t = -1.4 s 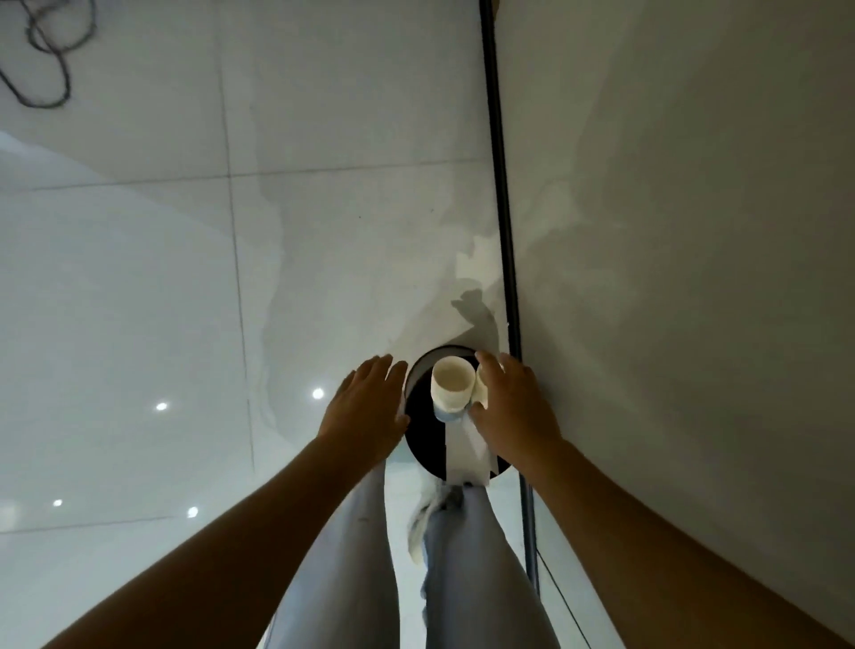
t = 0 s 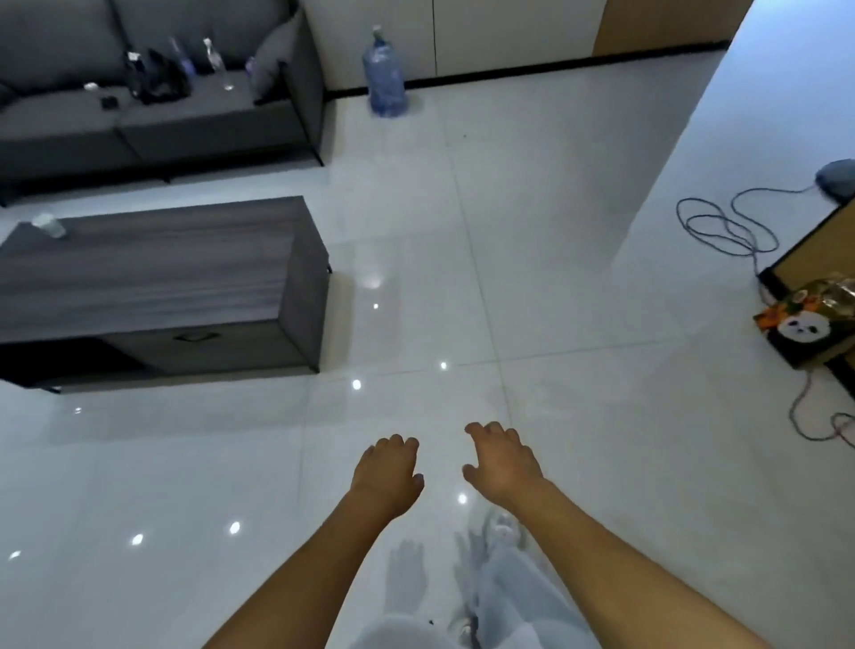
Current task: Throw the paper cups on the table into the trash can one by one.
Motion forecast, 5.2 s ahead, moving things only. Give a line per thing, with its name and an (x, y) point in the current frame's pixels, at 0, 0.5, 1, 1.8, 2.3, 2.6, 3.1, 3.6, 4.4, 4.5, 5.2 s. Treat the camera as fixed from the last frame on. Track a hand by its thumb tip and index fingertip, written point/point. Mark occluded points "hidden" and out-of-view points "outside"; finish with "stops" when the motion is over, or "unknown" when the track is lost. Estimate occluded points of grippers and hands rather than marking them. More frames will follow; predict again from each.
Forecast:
white paper cup: (49, 226) (49, 226) (49, 226) (49, 226) (49, 226) (49, 226) (49, 226) (49, 226) (49, 226) (49, 226) (52, 203)
left hand: (421, 469)/(414, 444) (379, 270)/(372, 265) (320, 166)/(314, 166) (289, 85)/(284, 88) (229, 69)/(223, 75) (188, 73)/(182, 80) (107, 81)/(98, 90) (22, 122)/(18, 134) (29, 171)/(35, 183) (39, 179)/(44, 191) (68, 185)/(78, 195)
right hand: (465, 464)/(468, 428) (418, 263)/(419, 247) (352, 162)/(355, 156) (313, 75)/(311, 74) (243, 60)/(239, 61) (201, 62)/(195, 65) (120, 73)/(112, 79) (27, 109)/(16, 118) (11, 173)/(4, 188) (20, 185)/(13, 201) (49, 194)/(45, 208)

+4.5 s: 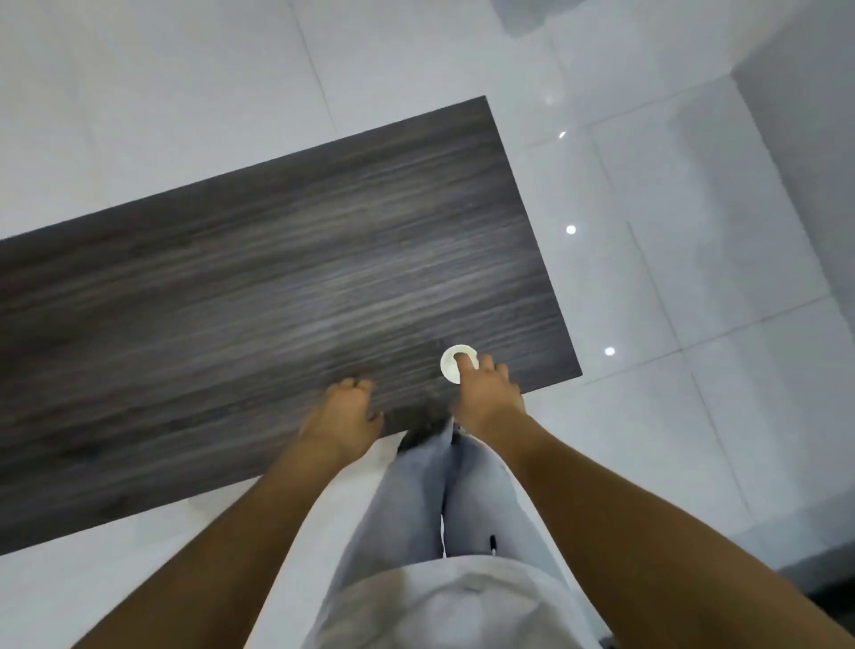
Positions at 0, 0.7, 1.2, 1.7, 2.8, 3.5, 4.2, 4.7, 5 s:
white paper cup: (458, 364) (423, 393) (218, 523) outside outside outside outside outside outside
left hand: (379, 409)/(371, 388) (347, 428)/(337, 415) (131, 623)/(112, 595) outside outside outside outside outside outside
right hand: (463, 397)/(461, 354) (426, 408)/(415, 371) (227, 547)/(191, 510) outside outside outside outside outside outside

